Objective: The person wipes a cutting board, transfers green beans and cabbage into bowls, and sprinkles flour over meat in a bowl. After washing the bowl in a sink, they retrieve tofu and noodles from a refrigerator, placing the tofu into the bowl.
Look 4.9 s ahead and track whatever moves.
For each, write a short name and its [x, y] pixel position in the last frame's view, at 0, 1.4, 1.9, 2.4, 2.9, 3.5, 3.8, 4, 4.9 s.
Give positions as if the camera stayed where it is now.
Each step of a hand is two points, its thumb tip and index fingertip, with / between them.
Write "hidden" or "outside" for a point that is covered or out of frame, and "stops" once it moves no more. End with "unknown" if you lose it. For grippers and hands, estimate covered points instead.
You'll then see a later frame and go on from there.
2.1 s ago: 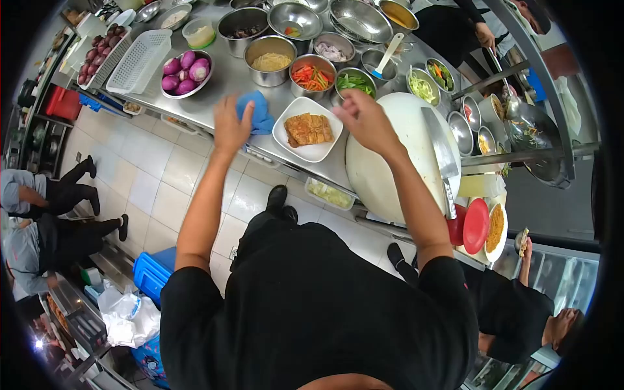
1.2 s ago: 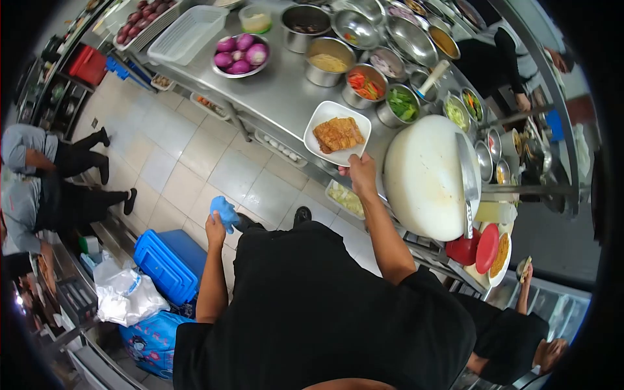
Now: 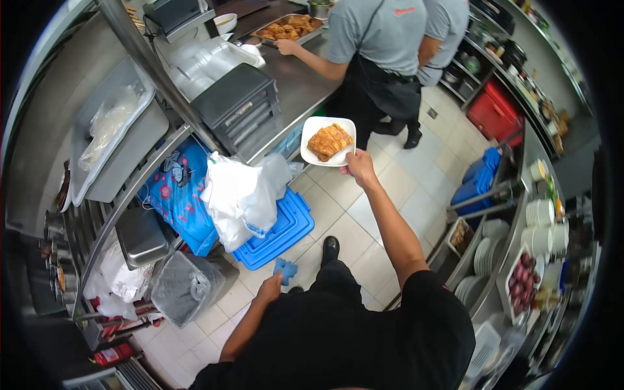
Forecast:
blue cloth: [285, 269] [289, 326] outside outside outside outside outside outside outside
left hand: [282, 277]/[280, 271] [294, 351]/[268, 357] [307, 384]/outside outside outside outside outside outside outside
right hand: [348, 155]/[342, 157] [278, 301]/[272, 307] outside outside outside outside outside outside outside

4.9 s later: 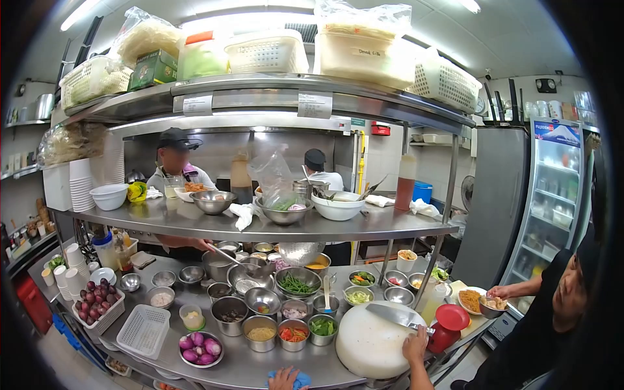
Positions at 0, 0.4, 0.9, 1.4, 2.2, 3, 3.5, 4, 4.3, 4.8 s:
blue cloth: [297, 379] [297, 380] [297, 379] [301, 373] [312, 365] [297, 369] [329, 341] [325, 333] [341, 334] [391, 319]
steel cleaver: [393, 315] [393, 315] [392, 315] [386, 318] [386, 329] [373, 328] [354, 332] [352, 355] [371, 345] [479, 342]
left hand: [306, 389]/[297, 372] [307, 389]/[297, 372] [303, 387]/[297, 372] [303, 378]/[298, 370] [299, 357]/[303, 349] [282, 362]/[295, 361] [330, 337]/[322, 319] [318, 325]/[324, 322] [347, 319]/[361, 317] [395, 316]/[392, 311]
right hand: [407, 341]/[410, 337] [407, 341]/[410, 338] [410, 334]/[411, 326] [400, 337]/[403, 332] [398, 346]/[388, 360] [376, 350]/[376, 356] [352, 360]/[352, 360] [357, 377]/[357, 384] [383, 366]/[380, 373] [475, 364]/[473, 372]

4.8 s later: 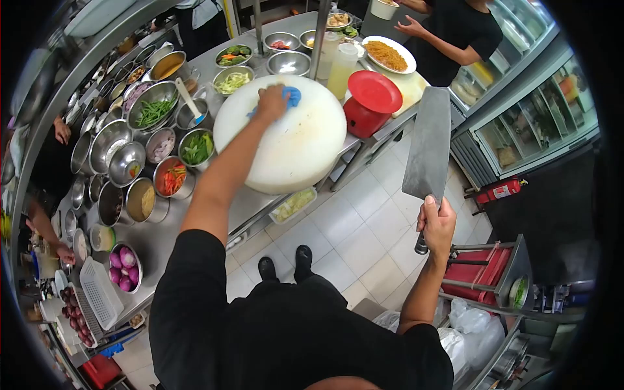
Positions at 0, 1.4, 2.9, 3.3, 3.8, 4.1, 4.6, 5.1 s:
blue cloth: [289, 97] [359, 194] [188, 212] stops
steel cleaver: [428, 148] [267, 93] stops
steel mixing bowl: [290, 63] [290, 63] [289, 62] [290, 63] [267, 50] [178, 86] [146, 214] [159, 241]
left hand: [288, 95]/[282, 89] [357, 195]/[357, 185] [157, 225]/[161, 231] [186, 179]/[186, 184] [186, 176]/[187, 177] [133, 159]/[160, 139] [132, 243]/[136, 222] [144, 268]/[148, 250]
right hand: [430, 197]/[427, 208] [378, 109]/[375, 107] [272, 68]/[274, 66] [269, 72]/[277, 69] [263, 54]/[269, 53] [191, 88]/[187, 80] [168, 83]/[170, 79] [173, 87]/[177, 77]

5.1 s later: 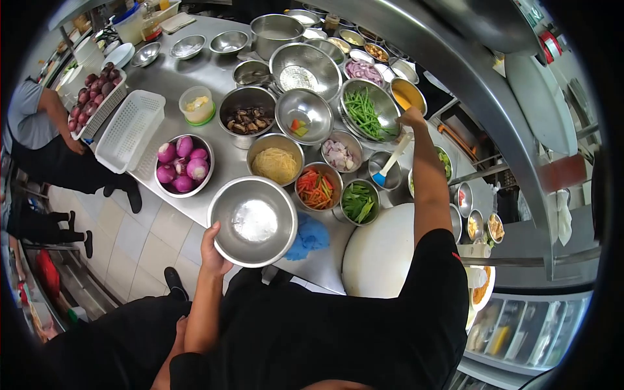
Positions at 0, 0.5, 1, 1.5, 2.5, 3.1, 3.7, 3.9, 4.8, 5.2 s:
steel mixing bowl: [253, 221] [272, 225] [348, 235] [405, 241] [405, 241] [405, 241] [405, 241] [405, 241] [404, 242] [377, 257]
steel colander: [371, 110] [370, 109] [408, 96] [460, 205] [455, 216] [468, 211] [390, 105] [372, 118] [375, 112] [375, 112]
green beans: [365, 113] [366, 114] [403, 97] [448, 211] [406, 239] [406, 239] [406, 239] [406, 239] [400, 241] [373, 252]
left hand: [214, 224]/[234, 212] [234, 219]/[256, 212] [326, 217]/[332, 204] [407, 213]/[401, 204] [427, 239]/[431, 228] [419, 250]/[420, 247] [365, 245]/[373, 228] [324, 235]/[326, 215] [384, 247]/[378, 246] [347, 255]/[344, 256]
right hand: [396, 121]/[406, 119] [403, 107]/[408, 108] [437, 117]/[435, 115] [472, 240]/[470, 239] [464, 259]/[460, 258] [473, 256]/[467, 256] [419, 134]/[417, 139] [412, 123]/[410, 140] [477, 235]/[478, 239] [463, 206]/[460, 206]

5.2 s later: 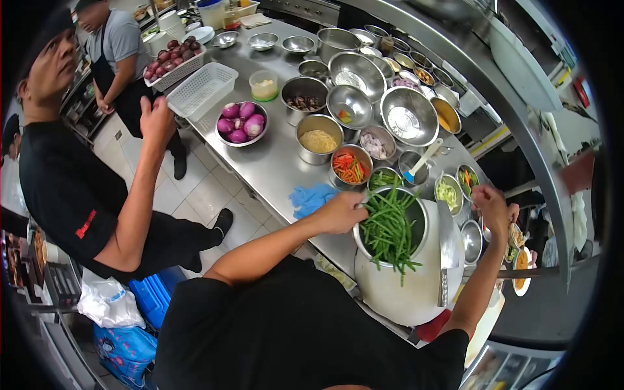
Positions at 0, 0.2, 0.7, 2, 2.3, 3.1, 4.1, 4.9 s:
steel mixing bowl: [391, 226] [353, 210] [310, 205] [325, 270] [317, 252] [279, 218] [274, 180] [223, 155]
green beans: [389, 229] [352, 212] [308, 206] [321, 266] [315, 249] [278, 218] [277, 185] [228, 166]
left hand: [363, 213]/[361, 215] [321, 201]/[323, 205] [276, 205]/[274, 210] [296, 264]/[299, 266] [288, 254]/[290, 257] [254, 229]/[256, 232] [251, 186]/[254, 189] [202, 167]/[204, 171]
right hand: [477, 196]/[475, 196] [447, 159]/[443, 148] [412, 149]/[413, 145] [423, 282]/[427, 281] [424, 239]/[427, 234] [363, 148]/[369, 150] [326, 101]/[331, 104] [274, 38]/[268, 53]

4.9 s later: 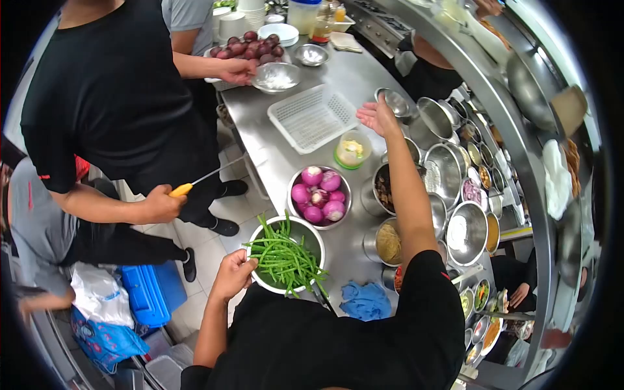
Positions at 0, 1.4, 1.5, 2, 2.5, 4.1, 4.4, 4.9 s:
steel mixing bowl: [287, 254] [284, 234] [289, 231] [281, 216] [273, 205] [349, 339] [329, 301] [372, 327]
green beans: [285, 257] [284, 236] [290, 233] [280, 219] [275, 208] [347, 341] [328, 303] [373, 327]
small shallow steel bowl: hidden [390, 91] [393, 99] [374, 73] [318, 60] [485, 321] [485, 326] [446, 380]
small shallow steel bowl: [312, 55] [312, 55] [312, 55] [312, 55] [312, 55] hidden hidden outside
left hand: [256, 259]/[257, 266] [255, 238]/[257, 239] [258, 235]/[260, 236] [252, 222]/[253, 223] [246, 215]/[248, 215] [321, 345]/[321, 347] [303, 311]/[303, 311] [357, 336]/[346, 336]
right hand: [381, 94]/[363, 106] [399, 103]/[399, 102] [402, 108]/[402, 107] [382, 82]/[383, 80] [328, 66]/[331, 66] [482, 338]/[485, 338] [485, 350]/[487, 348] outside/[460, 387]

